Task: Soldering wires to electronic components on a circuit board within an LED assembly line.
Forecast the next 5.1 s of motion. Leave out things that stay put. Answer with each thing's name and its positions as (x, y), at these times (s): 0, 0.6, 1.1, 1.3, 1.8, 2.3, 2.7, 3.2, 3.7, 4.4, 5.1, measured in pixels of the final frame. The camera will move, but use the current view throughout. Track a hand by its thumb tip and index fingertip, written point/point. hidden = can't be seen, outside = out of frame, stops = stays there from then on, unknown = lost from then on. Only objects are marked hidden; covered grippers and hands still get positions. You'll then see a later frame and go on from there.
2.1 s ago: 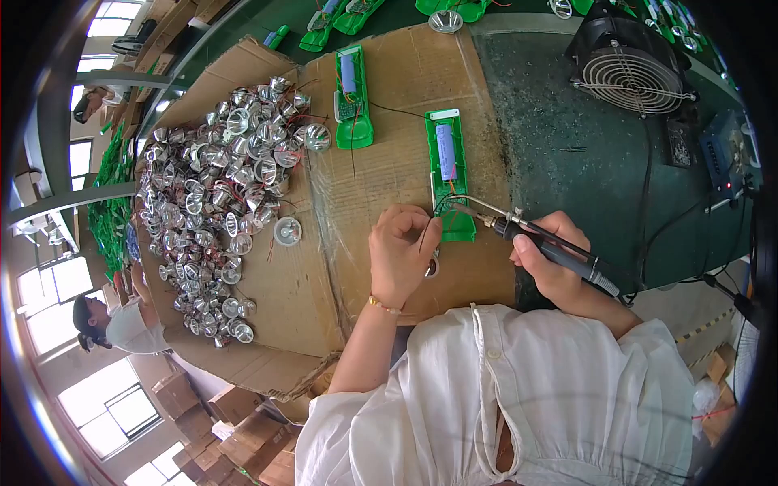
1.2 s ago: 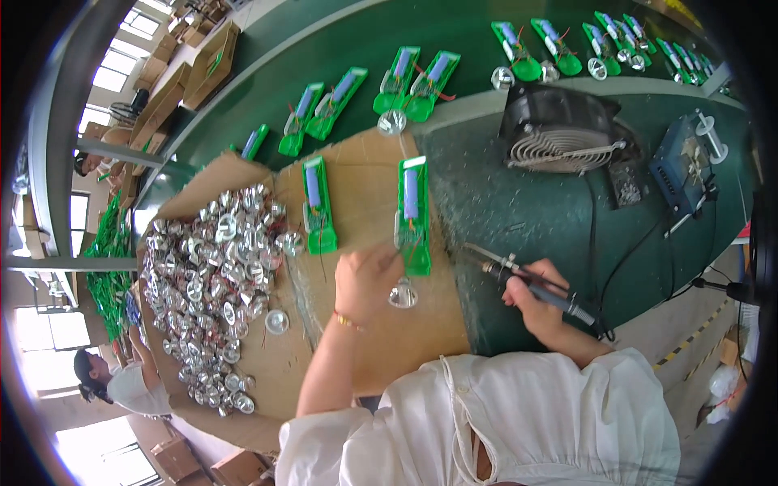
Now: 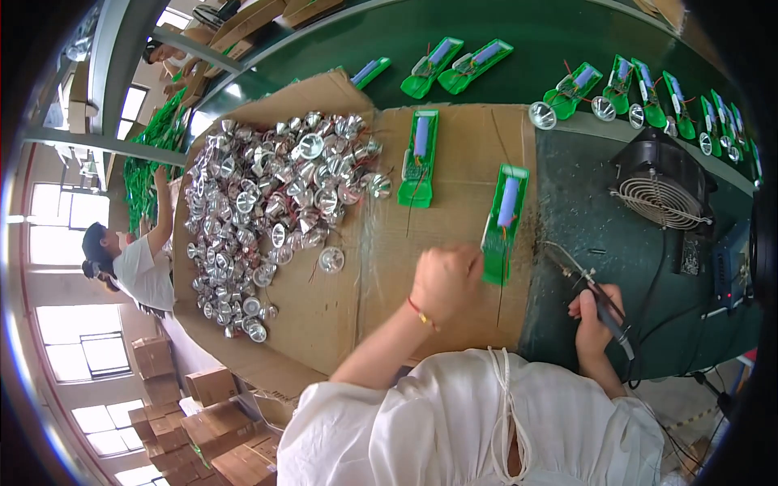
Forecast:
soldering iron: (599, 304) (600, 309) (569, 340) (566, 341) (563, 342) (567, 341) (575, 343) (576, 343) (575, 341) (563, 330) (572, 331)
green housing with battery: (504, 224) (497, 250) stops
silver LED reflector cup: hidden hidden hidden hidden hidden hidden (441, 277) (441, 271) (441, 266) (457, 285) (455, 284)
left hand: (478, 254)/(473, 258) (342, 191)/(334, 184) (463, 287)/(461, 281) (480, 291)/(478, 288) (486, 284)/(480, 286) (486, 280)/(480, 283) (476, 309)/(469, 270) (446, 284)/(461, 260) (457, 260)/(450, 249) (477, 279)/(471, 282) (476, 278)/(468, 283)
right hand: (585, 289)/(589, 287) (587, 292)/(591, 292) (548, 328)/(558, 320) (543, 331)/(554, 324) (538, 332)/(549, 327) (551, 329)/(559, 323) (559, 330)/(567, 325) (559, 331)/(567, 325) (559, 328)/(567, 322) (539, 312)/(548, 310) (555, 316)/(563, 311)

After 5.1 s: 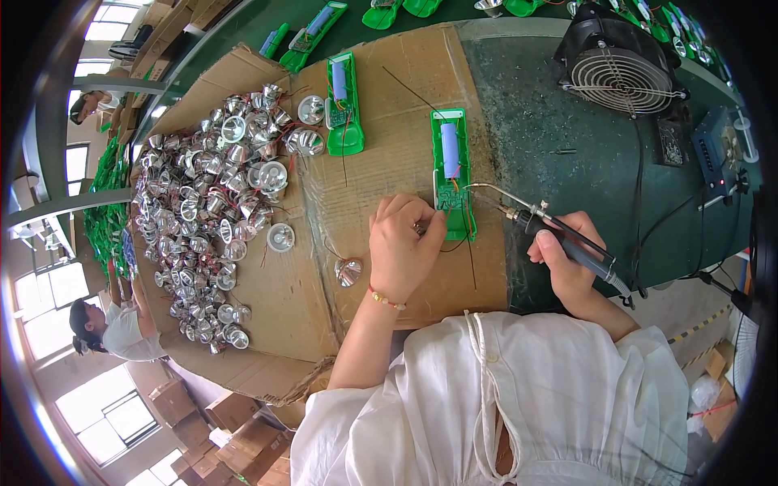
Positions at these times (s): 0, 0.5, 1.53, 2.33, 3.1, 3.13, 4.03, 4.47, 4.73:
soldering iron: (565, 245) (590, 228) (588, 226) (585, 227) (539, 225) (538, 225) (537, 220) (536, 211) (543, 216)
green housing with battery: (452, 174) (449, 107) outside stops
green housing with battery: (422, 5) (422, 5) (453, 82) (436, 149) stops
silver LED reflector cup: (419, 227) (418, 263) stops
left hand: (438, 213)/(432, 220) (425, 144)/(416, 148) (445, 132)/(429, 79) (425, 234)/(420, 231) (414, 193)/(406, 200) stops
right hand: (540, 232)/(548, 225) (567, 211)/(573, 209) (558, 206)/(564, 203) (562, 210)/(568, 207) (508, 211)/(521, 208) (507, 212)/(520, 209) (509, 207)/(517, 203) (506, 197)/(515, 199) (515, 202)/(522, 200)

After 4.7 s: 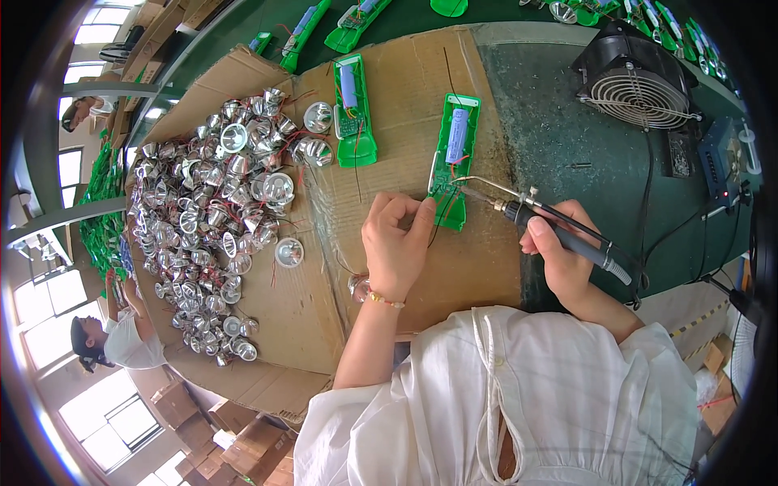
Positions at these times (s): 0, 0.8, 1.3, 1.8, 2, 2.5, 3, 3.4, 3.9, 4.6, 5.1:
soldering iron: (560, 233) (567, 230) (493, 194) (485, 194) (500, 183) (584, 231) (592, 232) (599, 233) (568, 277) (561, 249) (560, 249)
green housing with battery: (453, 160) (457, 161) (467, 163) (463, 161) (468, 158) outside outside stops
green housing with battery: (450, 5) (450, 5) (450, 5) (450, 5) (450, 5) (450, 5) (474, 33) (456, 181) stops
silver LED reflector cup: (360, 287) (360, 287) (360, 287) (360, 287) (360, 287) hidden hidden hidden (439, 284) (455, 270) (451, 270)
left hand: (428, 203)/(420, 211) (435, 195)/(433, 190) (450, 196)/(449, 195) (453, 209)/(456, 195) (451, 208)/(449, 197) (401, 6)/(394, 6) (436, 57)/(428, 54) (409, 251)/(385, 261) (423, 248)/(420, 248) (449, 222)/(443, 229) (448, 222)/(441, 230)
right hand: (534, 220)/(539, 216) (546, 223)/(553, 197) (484, 195)/(473, 164) (479, 195)/(468, 165) (490, 197)/(491, 159) (561, 216)/(566, 201) (563, 217)/(570, 200) (576, 221)/(584, 202) (540, 270)/(549, 250) (533, 239)/(540, 233) (534, 241)/(539, 232)

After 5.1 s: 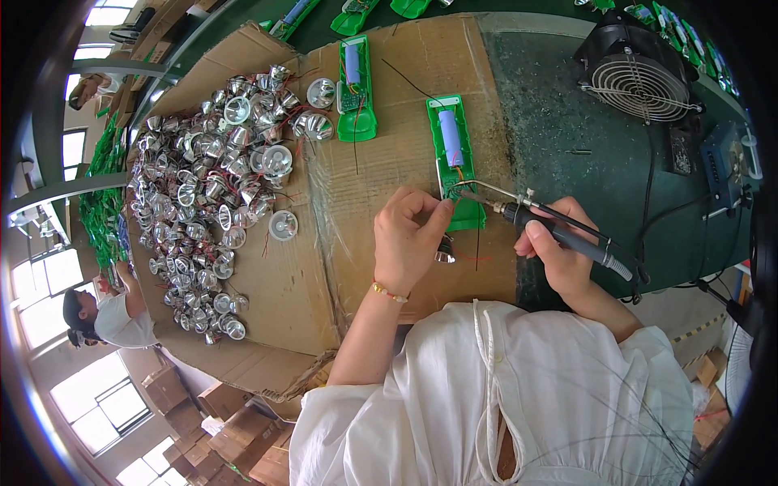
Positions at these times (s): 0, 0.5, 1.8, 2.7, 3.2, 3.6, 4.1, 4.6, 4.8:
soldering iron: (558, 232) (584, 246) (580, 242) (594, 223) (596, 219) (598, 203) (595, 231) (578, 256) (573, 250)
green housing with battery: (453, 162) (453, 162) (453, 162) (549, 7) outside stops
green housing with battery: (411, 5) (411, 5) (411, 5) (411, 5) (458, 26) (467, 163) stops
silver LED reflector cup: (445, 250) (444, 252) (442, 256) (523, 29) (537, 2) stops
silver LED reflector cup: (283, 225) (283, 225) (283, 225) (283, 225) (283, 225) (283, 225) (282, 224) (443, 254) hidden
left hand: (444, 202)/(437, 210) (442, 205)/(433, 209) (454, 210)/(446, 210) outside/(493, 3) (430, 51)/(427, 57) (370, 212)/(364, 216) (292, 231)/(288, 226) (449, 216)/(441, 213) (459, 205)/(452, 207)
right hand: (531, 223)/(537, 214) (554, 231)/(559, 223) (555, 224)/(559, 218) (565, 205)/(572, 203) (566, 203)/(572, 198) (585, 188)/(587, 186) (580, 217)/(583, 212) (551, 244)/(560, 235) (545, 238)/(554, 231)

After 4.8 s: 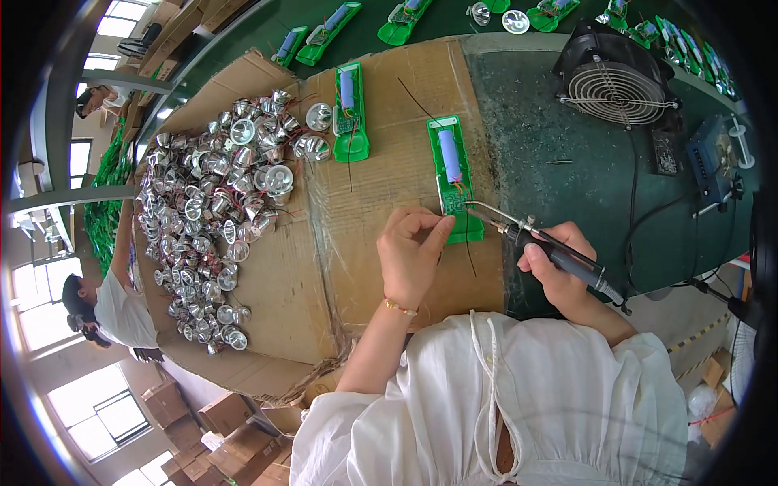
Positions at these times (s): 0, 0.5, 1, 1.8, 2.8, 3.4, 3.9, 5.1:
soldering iron: (557, 254) (552, 247) (564, 251) (562, 252) (585, 222) (581, 229) (587, 210) (553, 260)
green housing with battery: (453, 179) (453, 179) (453, 179) (453, 179) (495, 55) outside outside hidden
green housing with battery: (405, 17) (405, 17) (405, 17) (405, 17) (405, 17) (435, 20) (454, 177) (454, 177)
silver LED reflector cup: hidden hidden hidden (450, 259) hidden outside outside hidden
left hand: (447, 218)/(441, 220) (448, 212)/(440, 219) (447, 211)/(439, 220) (459, 219)/(453, 220) (467, 105)/(467, 102) (412, 31)/(408, 34) (406, 216)/(392, 206) (451, 211)/(443, 214)
right hand: (529, 244)/(538, 238) (521, 236)/(528, 231) (540, 237)/(545, 233) (534, 240)/(539, 235) (561, 207)/(565, 207) (557, 214)/(563, 210) (573, 195)/(572, 192) (523, 247)/(531, 238)

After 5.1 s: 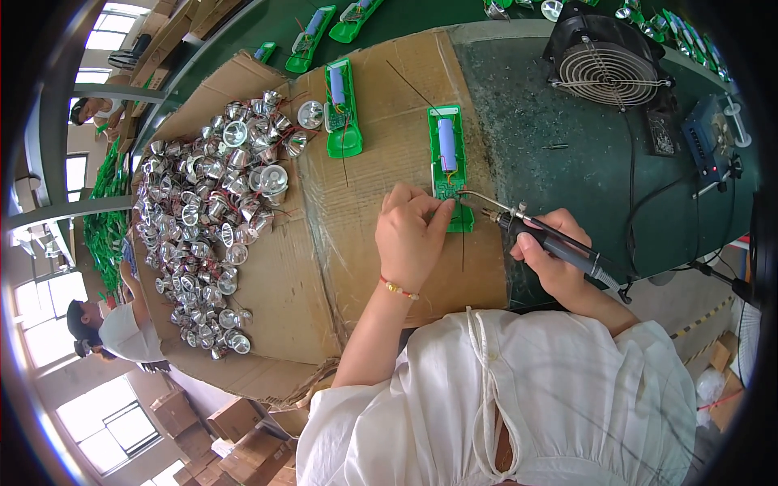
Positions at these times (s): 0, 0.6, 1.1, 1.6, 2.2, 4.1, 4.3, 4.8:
soldering iron: (554, 245) (566, 245) (566, 246) (545, 234) (558, 238) (573, 209) (578, 213) (577, 226)
silver LED reflector cup: hidden hidden (413, 231) hidden hidden (458, 31) stops
silver LED reflector cup: hidden hidden hidden hidden hidden (346, 207) (355, 218) (362, 212)
silver LED reflector cup: hidden hidden hidden hidden hidden (317, 158) (326, 178) (326, 178)
left hand: (448, 202)/(440, 205) (448, 201)/(440, 206) (444, 223)/(439, 215) (439, 200)/(430, 207) (437, 200)/(431, 208) (349, 198)/(332, 181) (362, 214)/(353, 196) (343, 244)/(332, 238)
right hand: (523, 234)/(531, 225) (540, 234)/(546, 224) (541, 239)/(547, 229) (516, 222)/(525, 215) (532, 229)/(537, 220) (561, 199)/(564, 194) (560, 200)/(563, 194) (557, 212)/(562, 204)

